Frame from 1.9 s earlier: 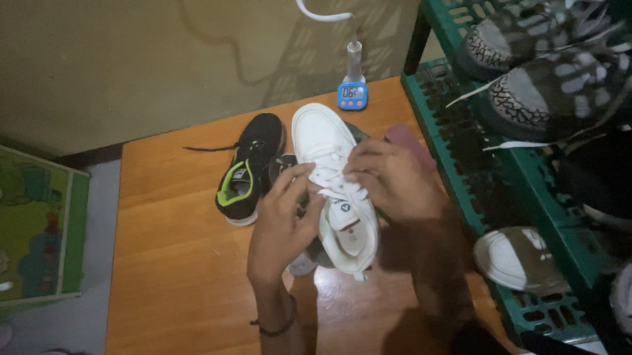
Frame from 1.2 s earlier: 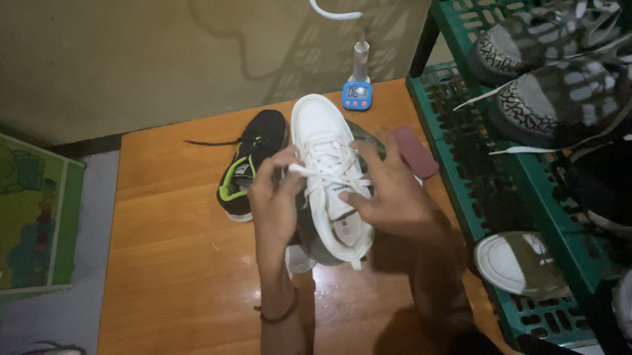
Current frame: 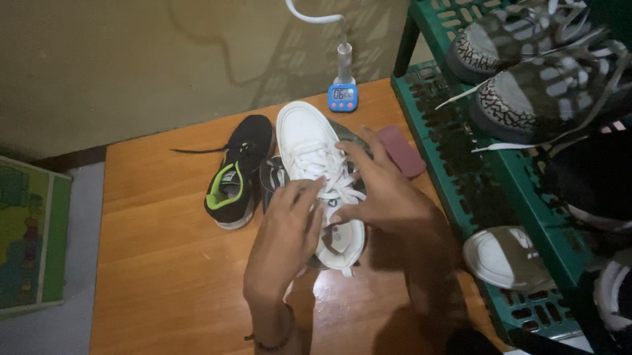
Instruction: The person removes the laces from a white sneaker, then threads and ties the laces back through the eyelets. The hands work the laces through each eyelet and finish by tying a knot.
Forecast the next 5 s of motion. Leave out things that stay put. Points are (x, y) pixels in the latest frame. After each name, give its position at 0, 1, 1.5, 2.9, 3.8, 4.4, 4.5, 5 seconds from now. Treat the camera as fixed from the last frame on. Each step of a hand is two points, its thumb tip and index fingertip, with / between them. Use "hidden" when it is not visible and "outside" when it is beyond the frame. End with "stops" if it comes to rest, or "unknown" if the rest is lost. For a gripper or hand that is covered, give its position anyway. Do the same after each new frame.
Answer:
white sneaker: (320, 183) (325, 200) (306, 192) (315, 194) (317, 191) (324, 184) (322, 184) (316, 180)
white shoelace: (326, 177) (311, 195) (308, 179) (311, 182) (310, 175) (318, 168) (318, 167) (312, 162)
left hand: (324, 207)/(322, 182) (179, 164)/(187, 169) (308, 211)/(276, 173) (309, 212)/(292, 177) (304, 207)/(301, 186) (317, 202)/(322, 181) (316, 201)/(319, 181) (307, 203)/(315, 180)
right hand: (338, 219)/(338, 144) (349, 215)/(345, 174) (331, 199)/(334, 182) (331, 200)/(330, 195) (340, 203)/(329, 175) (349, 185)/(340, 160) (350, 187)/(340, 161) (344, 189)/(327, 176)

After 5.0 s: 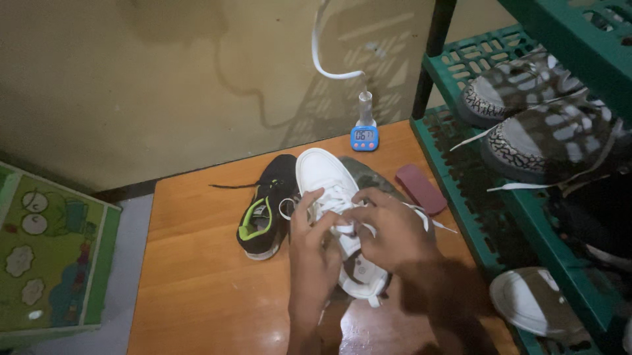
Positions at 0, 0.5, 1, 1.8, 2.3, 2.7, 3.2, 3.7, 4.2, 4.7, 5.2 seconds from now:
white sneaker: (339, 221) (346, 224) (354, 225) (354, 220) (358, 227) (352, 222) (344, 219) (343, 227) (336, 216) (352, 220) (335, 225)
white shoelace: (336, 205) (346, 207) (358, 214) (354, 206) (333, 231) (353, 207) (337, 212) (336, 208) (330, 195) (353, 200) (335, 211)
left hand: (331, 242)/(339, 221) (343, 236)/(343, 203) (357, 236)/(361, 217) (357, 233)/(352, 222) (267, 238)/(248, 237) (367, 238)/(327, 193) (338, 230)/(323, 209) (329, 229)/(311, 205) (327, 221)/(306, 199) (340, 228)/(315, 200) (312, 226)/(296, 203)
right hand: (365, 230)/(349, 218) (364, 211)/(353, 196) (366, 235)/(364, 200) (376, 241)/(377, 199) (380, 234)/(382, 206) (372, 210)/(375, 202) (351, 229)/(343, 215) (371, 203)/(367, 194) (349, 227)/(338, 201) (380, 186)/(382, 179) (378, 215)/(382, 185)

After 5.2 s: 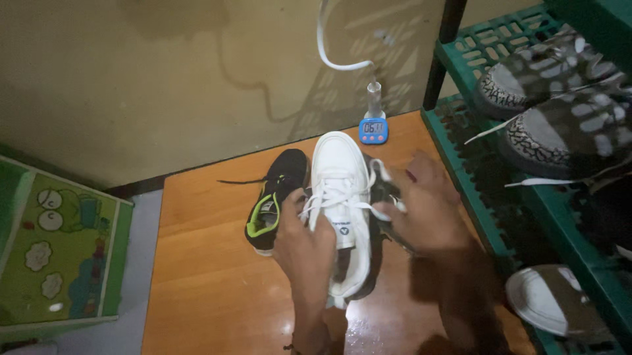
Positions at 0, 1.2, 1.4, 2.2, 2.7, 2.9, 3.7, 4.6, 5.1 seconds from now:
white sneaker: (342, 213) (352, 226) (355, 224) (354, 214) (365, 204) (366, 205) (372, 212) (366, 206) (378, 211)
white shoelace: (341, 198) (340, 209) (342, 205) (371, 205) (368, 194) (371, 193) (370, 199) (360, 181) (362, 193)
left hand: (318, 215)/(299, 192) (344, 220)/(315, 194) (344, 215)/(317, 195) (330, 217)/(321, 190) (360, 214)/(353, 182) (357, 216)/(366, 187) (367, 215)/(345, 176) (365, 209)/(347, 179) (366, 215)/(347, 182)
right hand: (386, 201)/(389, 169) (357, 222)/(352, 215) (356, 206)/(355, 201) (433, 143)/(434, 140) (387, 208)/(376, 178) (389, 207)/(379, 181) (388, 215)/(379, 192) (382, 184)/(374, 179) (372, 212)/(365, 198)

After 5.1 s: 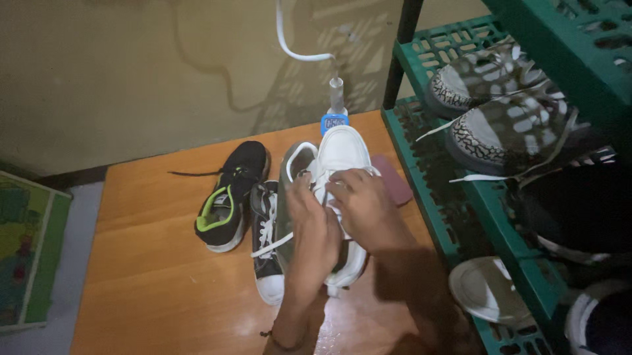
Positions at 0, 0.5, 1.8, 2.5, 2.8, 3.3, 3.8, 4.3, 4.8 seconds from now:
white sneaker: (339, 205) (336, 219) (298, 199) (310, 196) (315, 196) (312, 199) stops
white shoelace: (324, 187) (325, 192) (311, 186) (301, 182) (316, 182) (290, 181) (308, 185) (299, 178) (292, 181)
left hand: (326, 209)/(309, 174) (336, 216)/(308, 181) (286, 206)/(280, 167) (267, 182)/(262, 176) (317, 196)/(312, 182) (253, 175)/(251, 172) (315, 203)/(308, 183) (294, 194)/(291, 190) (270, 198)/(250, 172)
right hand: (334, 207)/(327, 192) (347, 191)/(340, 184) (372, 181)/(369, 164) (338, 210)/(350, 166) (335, 211)/(345, 180) (337, 213)/(345, 180) (329, 218)/(332, 188) (337, 215)/(340, 177) (331, 211)/(339, 186)

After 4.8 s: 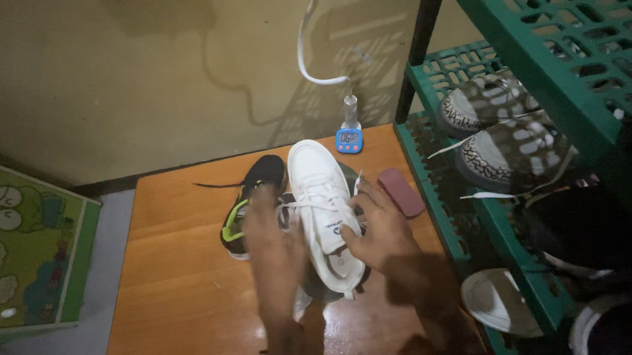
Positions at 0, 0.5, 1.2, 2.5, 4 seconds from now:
white sneaker: (325, 215) (330, 217) (335, 217) (346, 229) (350, 228)
white shoelace: (311, 201) (320, 202) (332, 200) (362, 227) (345, 208)
left hand: (292, 217)/(273, 193) (298, 210)/(294, 205) (327, 232)/(315, 211) (339, 214)/(338, 199) (348, 217)/(342, 203)
right hand: (347, 229)/(354, 205) (355, 224)/(361, 190) (357, 230)/(357, 212) (382, 277)/(379, 225) (348, 213)/(347, 196)

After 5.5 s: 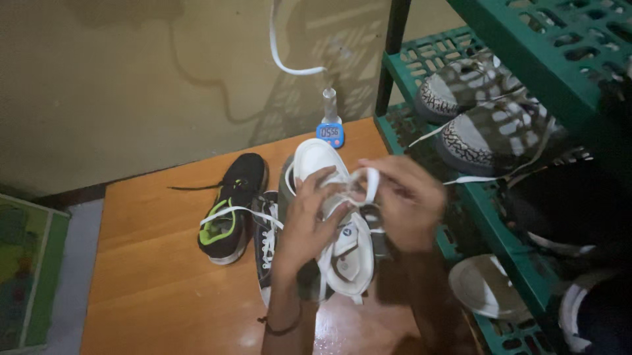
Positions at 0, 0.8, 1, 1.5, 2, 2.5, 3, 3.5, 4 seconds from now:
white sneaker: (335, 216) (327, 226) (325, 228) (327, 226) (323, 215) (326, 217) stops
white shoelace: (357, 189) (318, 199) (344, 203) (317, 198) (278, 223) (307, 206) (313, 208) (296, 232) (319, 210)
left hand: (343, 211)/(343, 187) (349, 206)/(343, 177) (347, 212)/(351, 195) (313, 180)/(317, 166) (235, 260)/(222, 232) (316, 210)/(309, 197) (315, 208)/(307, 202) (307, 260)/(312, 224) (334, 243)/(304, 190)
right hand: (368, 177)/(365, 162) (350, 198)/(339, 182) (383, 168)/(378, 152) (330, 233)/(331, 190) (336, 212)/(340, 186) (334, 216)/(334, 187) (332, 221)/(325, 197) (329, 223)/(323, 206) (346, 195)/(338, 179)

